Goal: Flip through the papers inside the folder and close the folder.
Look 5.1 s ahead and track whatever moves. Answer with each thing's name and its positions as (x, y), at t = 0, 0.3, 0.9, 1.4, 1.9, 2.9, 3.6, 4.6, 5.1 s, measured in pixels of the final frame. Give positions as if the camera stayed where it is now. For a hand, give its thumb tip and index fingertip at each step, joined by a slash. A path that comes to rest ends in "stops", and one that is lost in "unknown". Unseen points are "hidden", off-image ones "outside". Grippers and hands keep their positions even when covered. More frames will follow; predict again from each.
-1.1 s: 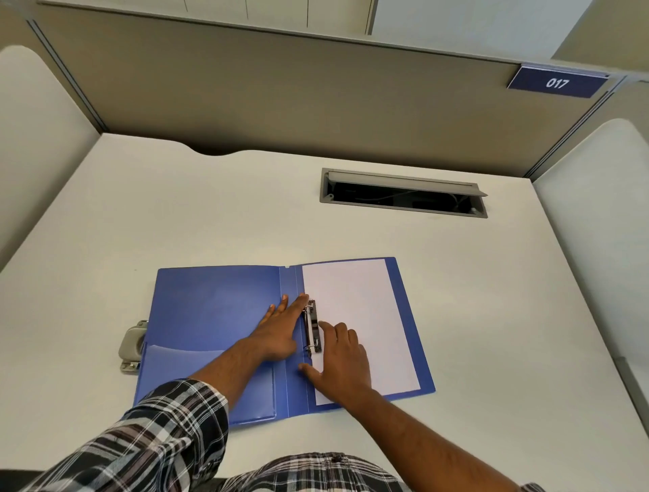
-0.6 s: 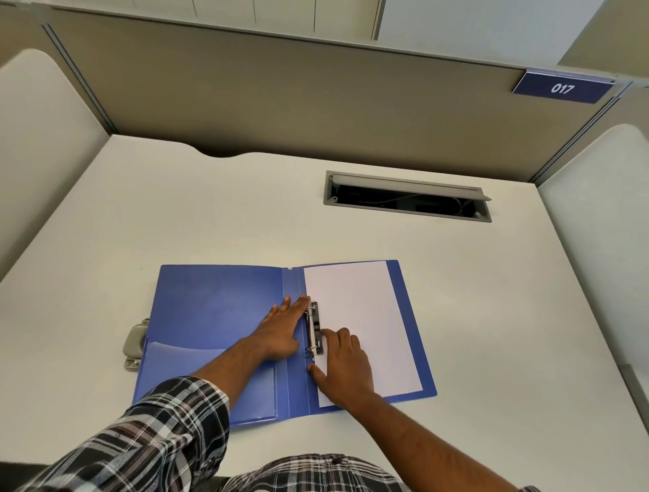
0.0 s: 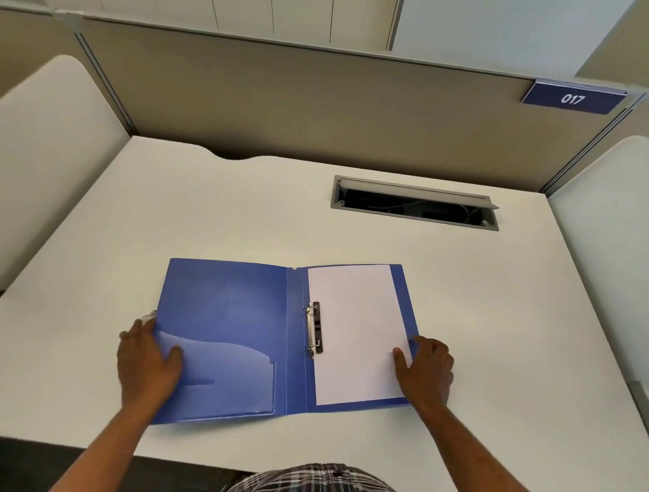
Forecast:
blue ring binder folder: (294, 340) (295, 340) (311, 339) (352, 333) (362, 327) (342, 326) (268, 295) (226, 208) (227, 205)
left hand: (175, 346)/(158, 324) (173, 343)/(156, 325) (196, 298)/(204, 290) (326, 324)/(320, 306) (327, 340)/(300, 326) (316, 330)/(295, 321) (234, 295)/(218, 289) (193, 200)/(183, 204) (196, 195)/(182, 200)
right hand: (397, 351)/(415, 342) (393, 352)/(415, 341) (397, 352)/(418, 342) (409, 352)/(421, 343) (441, 350)/(427, 354) (392, 335)/(395, 339) (308, 296)/(316, 303) (258, 215)/(263, 220) (258, 209)/(271, 213)

